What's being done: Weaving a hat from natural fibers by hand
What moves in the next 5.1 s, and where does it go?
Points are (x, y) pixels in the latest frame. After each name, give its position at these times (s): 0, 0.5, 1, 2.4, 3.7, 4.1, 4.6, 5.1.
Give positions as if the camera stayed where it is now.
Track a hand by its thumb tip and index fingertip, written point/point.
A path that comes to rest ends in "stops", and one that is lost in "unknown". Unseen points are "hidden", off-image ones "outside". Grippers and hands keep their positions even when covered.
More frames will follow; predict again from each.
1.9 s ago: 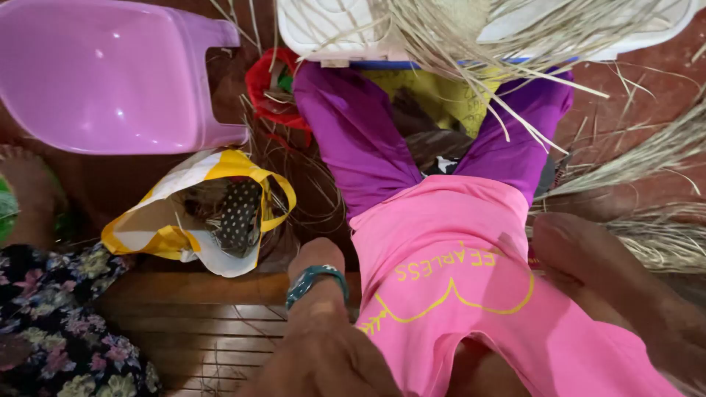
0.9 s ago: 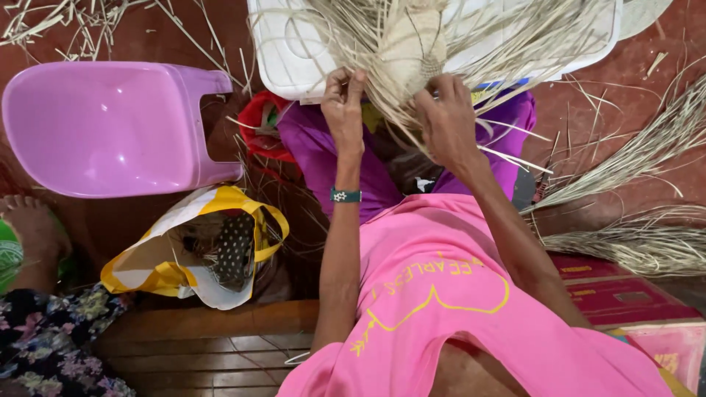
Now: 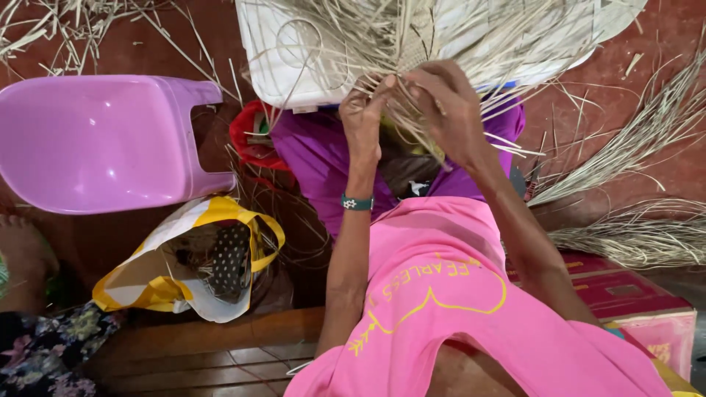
partly woven straw hat with loose fibers: (406, 55) (414, 58) (414, 56) (437, 60) (423, 51) (417, 74) (432, 76) (424, 75)
left hand: (390, 83)/(371, 103) (405, 86)/(406, 89) (389, 66)/(368, 96) (406, 98)/(410, 106) (387, 99)/(388, 103) (388, 106)/(393, 105) (392, 107)/(390, 98) (394, 104)/(395, 103)
right hand: (414, 88)/(407, 72) (408, 79)/(413, 78) (390, 65)/(388, 69) (446, 74)/(461, 84) (403, 97)/(393, 96) (397, 90)/(396, 98) (408, 88)/(395, 87) (405, 89)/(392, 95)

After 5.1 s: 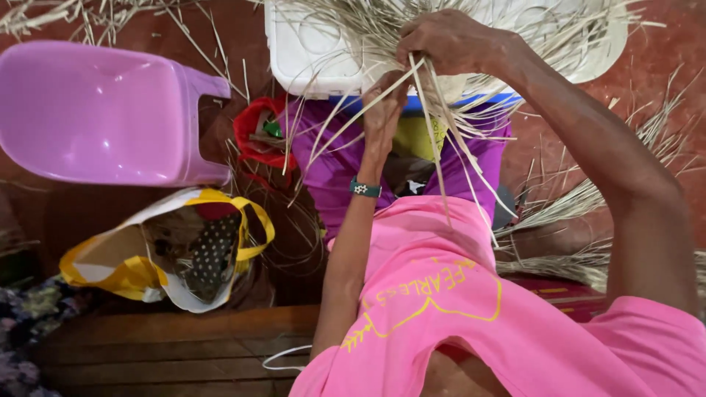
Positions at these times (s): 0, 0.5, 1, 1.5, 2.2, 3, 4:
partly woven straw hat with loose fibers: (432, 61) (428, 78) (430, 72) (422, 79) (424, 79) (431, 76) (426, 80)
left hand: (403, 84)/(404, 83) (413, 91)/(415, 88) (411, 84)/(418, 87) (405, 98)/(410, 94) (407, 97)/(412, 91) (402, 92)/(409, 97) (401, 93)/(404, 102)
right hand: (417, 61)/(405, 65) (416, 80)/(411, 79) (422, 83)/(407, 85) (414, 95)/(404, 86) (407, 90)/(401, 83) (413, 97)/(410, 96) (414, 107)/(408, 110)

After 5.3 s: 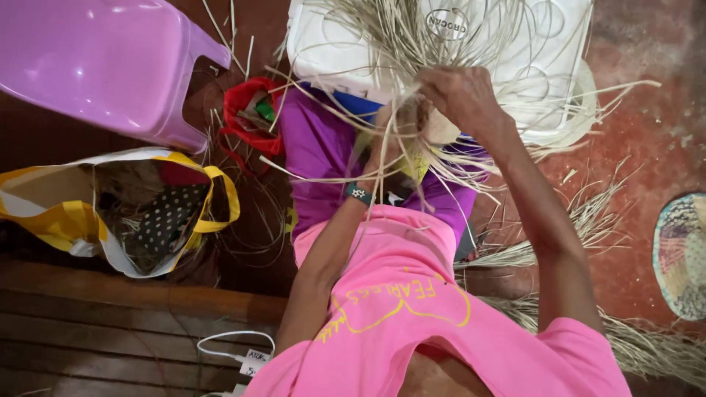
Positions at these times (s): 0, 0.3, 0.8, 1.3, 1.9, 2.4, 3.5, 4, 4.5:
partly woven straw hat with loose fibers: (436, 99) (432, 101) (439, 99) (438, 103) (446, 92) (452, 90) (455, 93) (436, 93) (448, 57)
left hand: (411, 106)/(417, 102) (418, 106)/(417, 101) (414, 102)/(411, 109) (398, 114)/(414, 110) (425, 94)/(423, 100) (391, 86)/(429, 86) (439, 92)/(429, 113) (426, 78)/(419, 98) (382, 108)/(390, 119)
right hand: (419, 86)/(421, 89) (424, 105)/(424, 106) (424, 111)/(419, 108) (435, 90)/(438, 91) (423, 114)/(426, 108) (400, 133)/(408, 129) (392, 142)/(462, 99) (417, 149)/(462, 105) (441, 109)/(478, 62)

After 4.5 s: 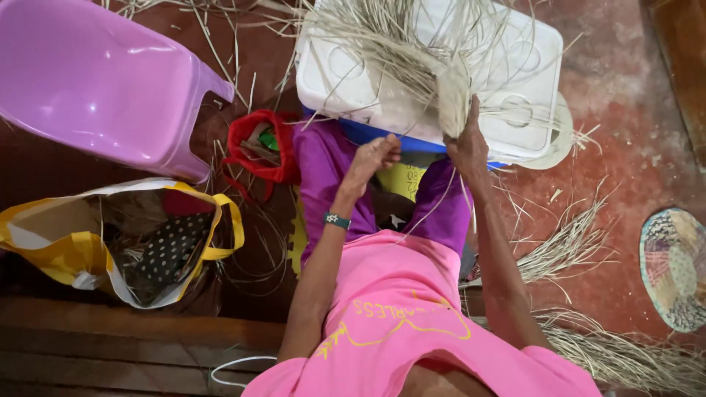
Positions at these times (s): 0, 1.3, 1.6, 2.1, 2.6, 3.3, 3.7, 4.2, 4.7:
partly woven straw hat with loose fibers: (450, 90) (460, 73) (462, 76) (495, 90) (460, 100) (451, 142) (433, 143) (431, 145) (436, 157)
left hand: (393, 136)/(399, 145) (391, 154)/(375, 148) (385, 156)/(384, 144) (407, 125)/(388, 129) (411, 125)/(415, 121) (461, 39)/(441, 35) (413, 148)/(399, 134) (413, 137)/(409, 136) (422, 157)/(419, 153)
right hand: (445, 135)/(476, 94) (449, 117)/(477, 82) (453, 123)/(477, 93) (480, 139)/(502, 111) (450, 146)/(474, 120) (428, 216)/(413, 206) (414, 211)/(421, 191) (461, 217)/(468, 196) (473, 176)/(466, 170)

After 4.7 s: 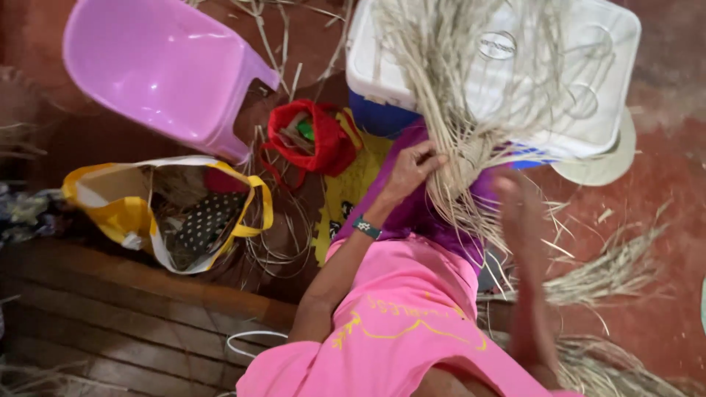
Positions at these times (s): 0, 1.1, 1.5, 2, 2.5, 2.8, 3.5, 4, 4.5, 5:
partly woven straw hat with loose fibers: (463, 158) (461, 165) (465, 162) (463, 175) (467, 172) (461, 172) (456, 174) stops
left hand: (449, 157)/(446, 153) (452, 166)/(451, 160) (448, 172)/(448, 154) (466, 172)/(457, 153) (443, 196)/(422, 169) (432, 167)/(428, 165) (438, 167)/(440, 168) (441, 174)/(442, 176) (449, 171)/(449, 177) (451, 174)/(453, 178)
right hand: (499, 181)/(493, 175) (455, 180)/(456, 164) (453, 182)/(455, 159) (397, 202)/(401, 192) (459, 162)/(460, 157) (455, 161)/(456, 158) (463, 196)/(477, 173) (602, 174)/(600, 166) (464, 171)/(472, 159) (460, 178)/(459, 173)

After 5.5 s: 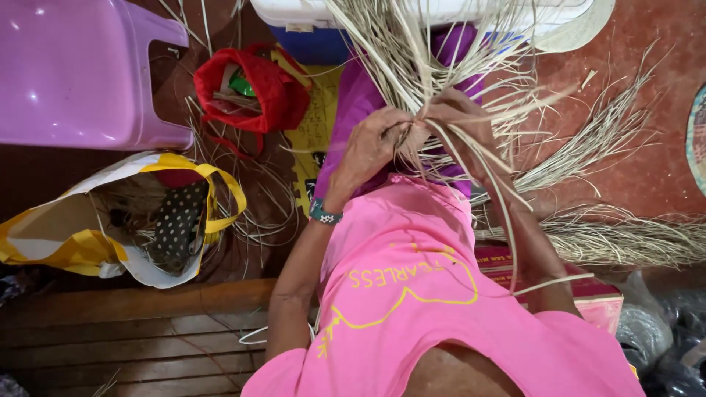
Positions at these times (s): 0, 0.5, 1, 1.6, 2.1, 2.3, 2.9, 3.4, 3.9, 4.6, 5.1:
left hand: (406, 128)/(415, 123) (400, 134)/(406, 121) (407, 134)/(407, 129) (399, 135)/(407, 129) (400, 132)/(407, 129) (407, 141)/(415, 127) (399, 130)/(405, 135) (400, 129)/(399, 133) (395, 130)/(402, 130) (407, 139)/(407, 125) (404, 118)/(409, 115)
right hand: (422, 124)/(424, 111) (420, 133)/(414, 127) (418, 138)/(415, 128) (409, 123)/(411, 119) (415, 133)/(405, 125) (415, 119)/(411, 110) (409, 139)/(402, 130) (413, 138)/(404, 132) (408, 129)/(406, 123) (411, 108)/(411, 107) (413, 145)/(412, 130)

